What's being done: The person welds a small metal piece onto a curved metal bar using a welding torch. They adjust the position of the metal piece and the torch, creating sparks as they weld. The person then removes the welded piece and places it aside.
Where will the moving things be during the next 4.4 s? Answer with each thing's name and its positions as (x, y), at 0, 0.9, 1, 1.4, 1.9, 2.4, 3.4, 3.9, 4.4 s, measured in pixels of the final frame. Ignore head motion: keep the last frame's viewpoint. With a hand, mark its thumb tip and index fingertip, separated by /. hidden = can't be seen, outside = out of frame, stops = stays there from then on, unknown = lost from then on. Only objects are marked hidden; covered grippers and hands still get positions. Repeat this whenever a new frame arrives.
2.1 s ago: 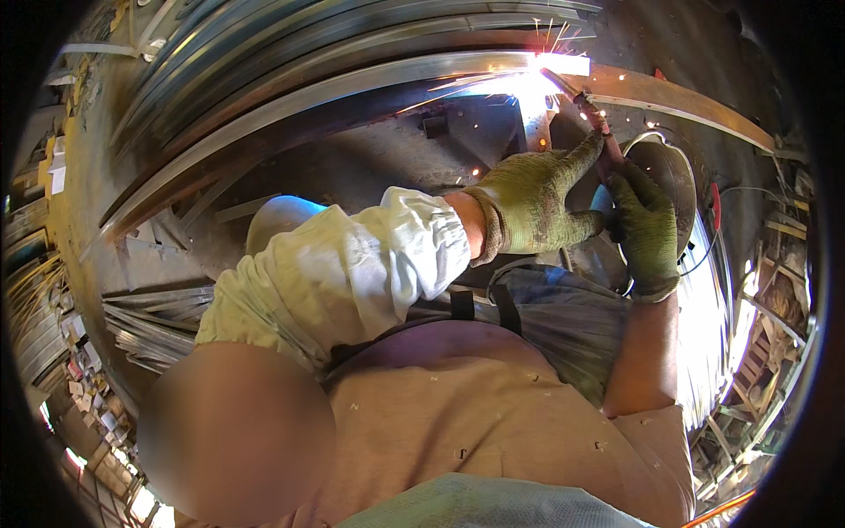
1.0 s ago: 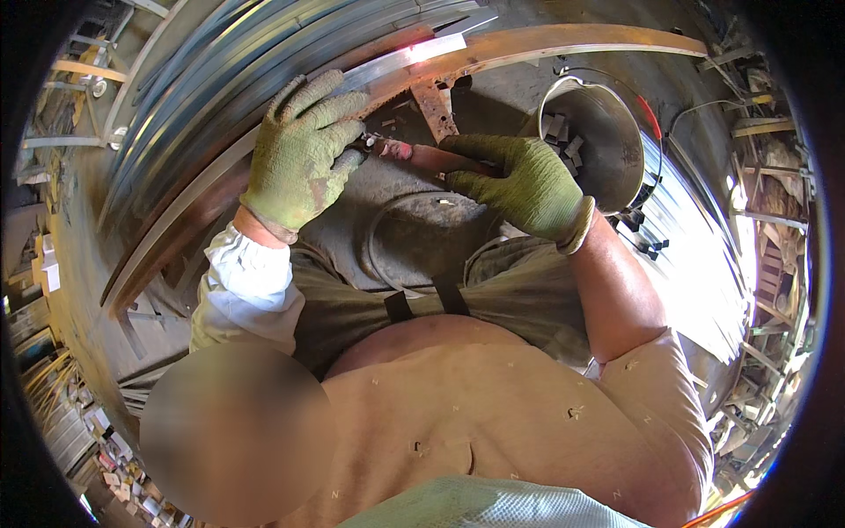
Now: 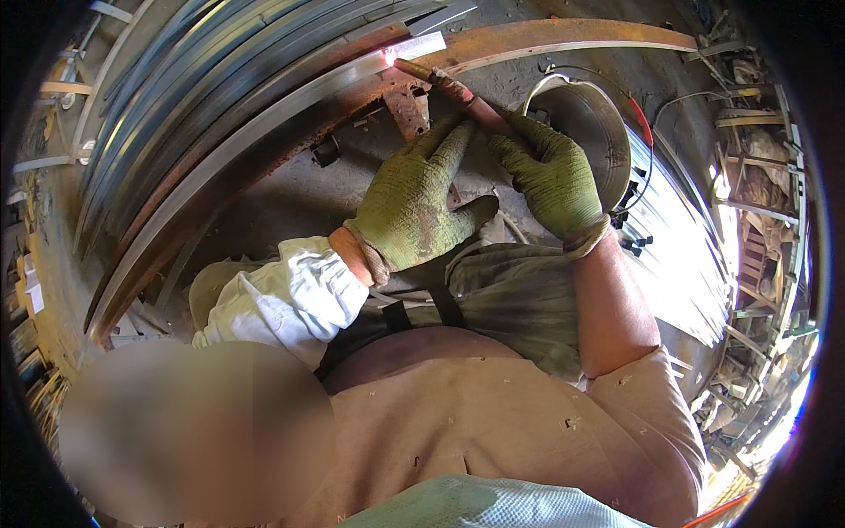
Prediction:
welding torch with red handle: (473, 104) (516, 71) (516, 70) (499, 57) (512, 59) (517, 89) (369, 156) (371, 176) (371, 176)
long metal bar with welded end piece: (244, 139) (237, 139) (235, 136) (237, 142) (237, 131) (238, 131) (195, 182) (193, 177) (182, 194)
left hand: (486, 202)/(477, 119) (266, 126)/(244, 89) (253, 132)/(231, 101) (244, 151)/(230, 134) (232, 135)/(224, 121) (236, 137)/(227, 126) (147, 157)/(138, 146) (116, 189)/(113, 181) (123, 250)/(129, 254)
right hand: (497, 145)/(488, 118) (525, 113)/(524, 92) (521, 104)/(519, 86) (506, 89)/(506, 71) (520, 87)/(516, 72) (536, 110)/(528, 101) (385, 161)/(392, 151) (377, 86)/(387, 76) (465, 52)/(454, 36)

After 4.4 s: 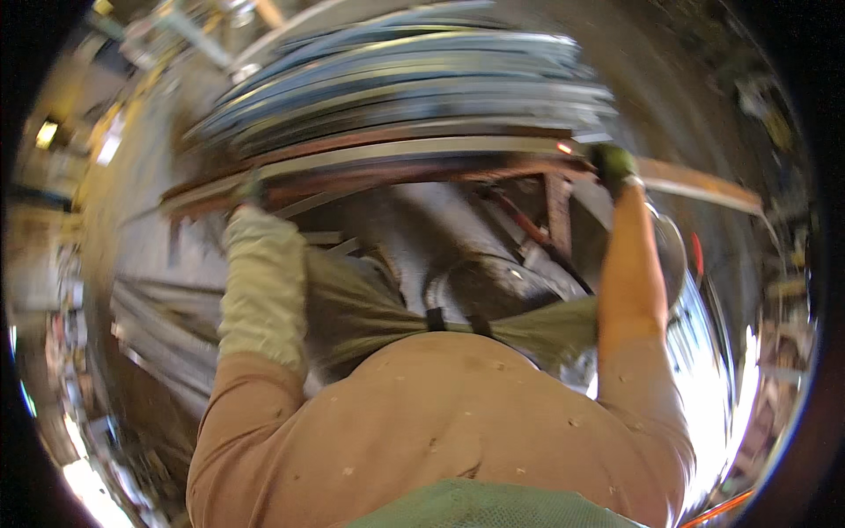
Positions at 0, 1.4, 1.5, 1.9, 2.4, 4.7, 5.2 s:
long metal bar with welded end piece: (363, 153) (241, 249) (253, 238) (204, 291) (261, 381) hidden hidden
long plain metal bar: hidden hidden hidden hidden hidden (609, 471) (635, 469)
left hand: (261, 162)/(258, 170) (191, 272)/(199, 273) (191, 271)/(200, 268) (210, 267)/(216, 274) (293, 375)/(298, 383) (393, 185)/(392, 167) (423, 185)/(425, 164)
right hand: (596, 170)/(594, 155) (509, 117)/(506, 121) (456, 131)/(454, 137) (304, 259)/(296, 237) (489, 230)/(486, 217) (542, 383)/(543, 388) (580, 384)/(589, 383)

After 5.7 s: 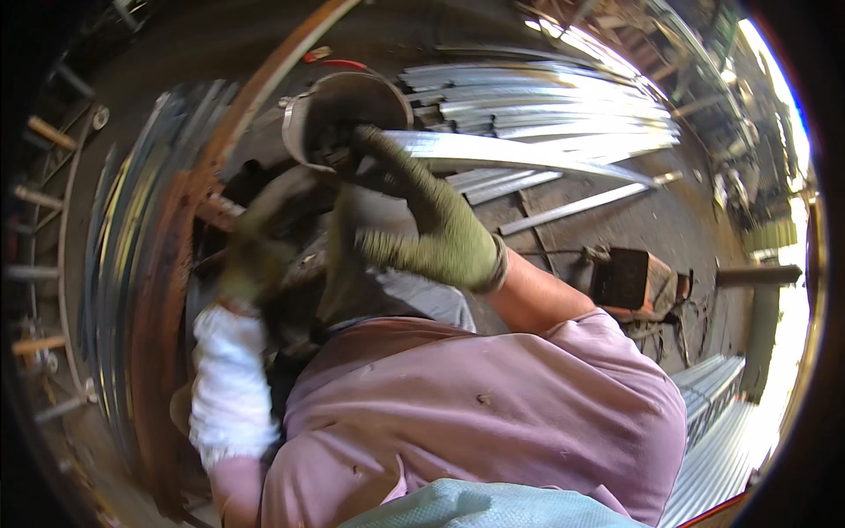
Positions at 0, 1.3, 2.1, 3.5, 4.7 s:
long plain metal bar: (528, 157) (203, 214) (170, 364) (151, 391) (134, 352)
left hand: (308, 225)/(310, 185) (53, 317)/(56, 303) (146, 462)/(148, 455) (144, 403)/(151, 400) (213, 346)/(203, 321)
right hand: (362, 257)/(366, 141) (443, 161)/(436, 158) outside/(372, 10) (241, 280)/(228, 273) (338, 183)/(345, 176)

